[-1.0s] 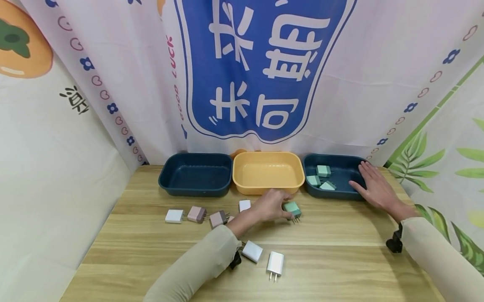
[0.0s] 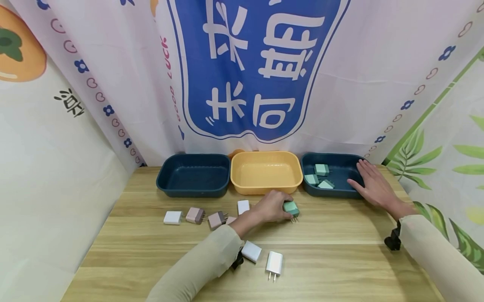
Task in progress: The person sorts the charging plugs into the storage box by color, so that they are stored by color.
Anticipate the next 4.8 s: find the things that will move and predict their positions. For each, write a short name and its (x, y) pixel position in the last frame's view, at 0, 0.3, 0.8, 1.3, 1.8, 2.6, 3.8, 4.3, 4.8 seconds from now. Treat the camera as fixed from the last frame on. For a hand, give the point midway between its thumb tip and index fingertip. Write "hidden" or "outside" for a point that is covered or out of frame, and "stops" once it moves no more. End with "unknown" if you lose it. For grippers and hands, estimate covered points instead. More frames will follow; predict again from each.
green charging plug: (291, 209) (292, 208) (296, 201) (302, 186) (306, 169) (311, 163) stops
left hand: (287, 210) (288, 209) (293, 202) (298, 186) (301, 169) (306, 162) (304, 160) (301, 162) (296, 166)

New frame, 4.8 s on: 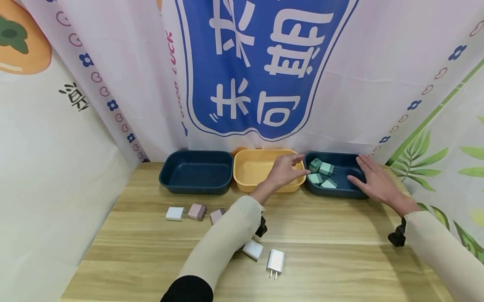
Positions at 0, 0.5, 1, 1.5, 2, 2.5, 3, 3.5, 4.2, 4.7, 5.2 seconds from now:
white charging plug: (275, 261) (275, 261) (275, 261) (275, 261) (275, 261) (275, 261) (275, 261) (276, 261) (275, 261) (273, 251) (268, 228)
left hand: (300, 165) (295, 171) (289, 185) (283, 203) (278, 224) (272, 245) (269, 253) (268, 259) (268, 259) (265, 249) (260, 228)
right hand: (345, 167) (330, 166) (313, 166) (294, 168) (286, 167) unknown

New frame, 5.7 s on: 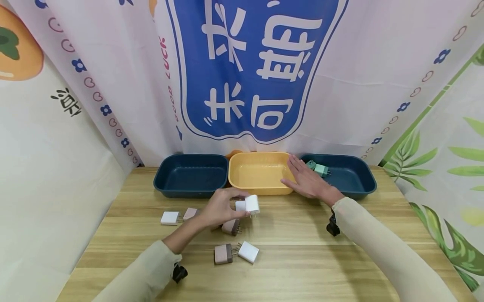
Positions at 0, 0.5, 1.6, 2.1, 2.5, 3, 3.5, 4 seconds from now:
white charging plug: (252, 205) (244, 187) (248, 169) (255, 167) (259, 168) (256, 174) stops
left hand: (243, 205) (236, 189) (240, 171) (248, 169) (252, 169) (252, 167) (250, 165) (249, 169)

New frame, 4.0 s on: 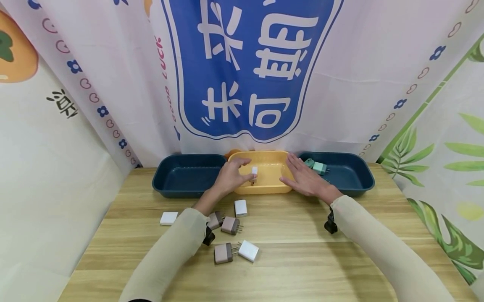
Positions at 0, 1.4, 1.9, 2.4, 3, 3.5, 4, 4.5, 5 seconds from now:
white charging plug: (248, 251) (248, 251) (248, 251) (248, 251) (248, 251) (249, 250) (250, 249) (250, 239) (250, 228)
left hand: (247, 168) (244, 199) (245, 222) (245, 240) (245, 249) (245, 251) (246, 249) (246, 239) (246, 228)

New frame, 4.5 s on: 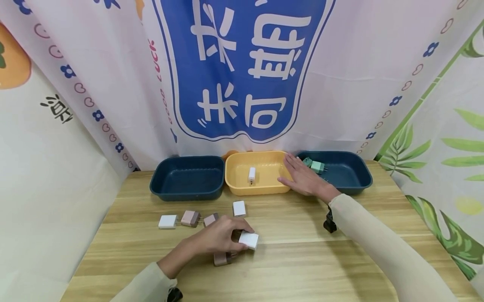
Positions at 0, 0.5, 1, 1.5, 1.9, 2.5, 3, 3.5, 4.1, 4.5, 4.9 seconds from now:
white charging plug: (249, 240) (248, 229) (245, 208) (243, 191) (244, 182) (250, 175) (255, 177) (257, 177) (260, 184) stops
left hand: (245, 241) (245, 229) (241, 209) (238, 192) (239, 183) (245, 177) (250, 178) (253, 179) (252, 176) (248, 175) (246, 177)

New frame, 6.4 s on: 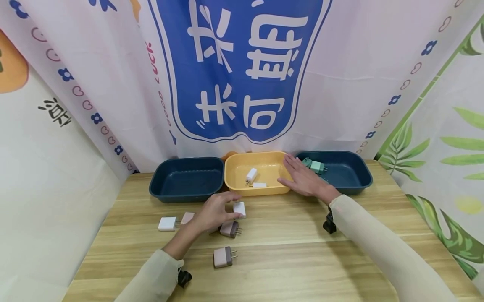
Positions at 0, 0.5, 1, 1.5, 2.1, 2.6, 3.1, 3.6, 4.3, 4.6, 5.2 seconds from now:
white charging plug: (239, 209) (240, 210) (240, 210) (240, 210) (240, 203) (238, 190) (237, 179) (238, 175) (238, 184) stops
left hand: (236, 206) (236, 209) (237, 210) (238, 210) (236, 203) (234, 191) (233, 181) (234, 176) (234, 173) (231, 174) (221, 178)

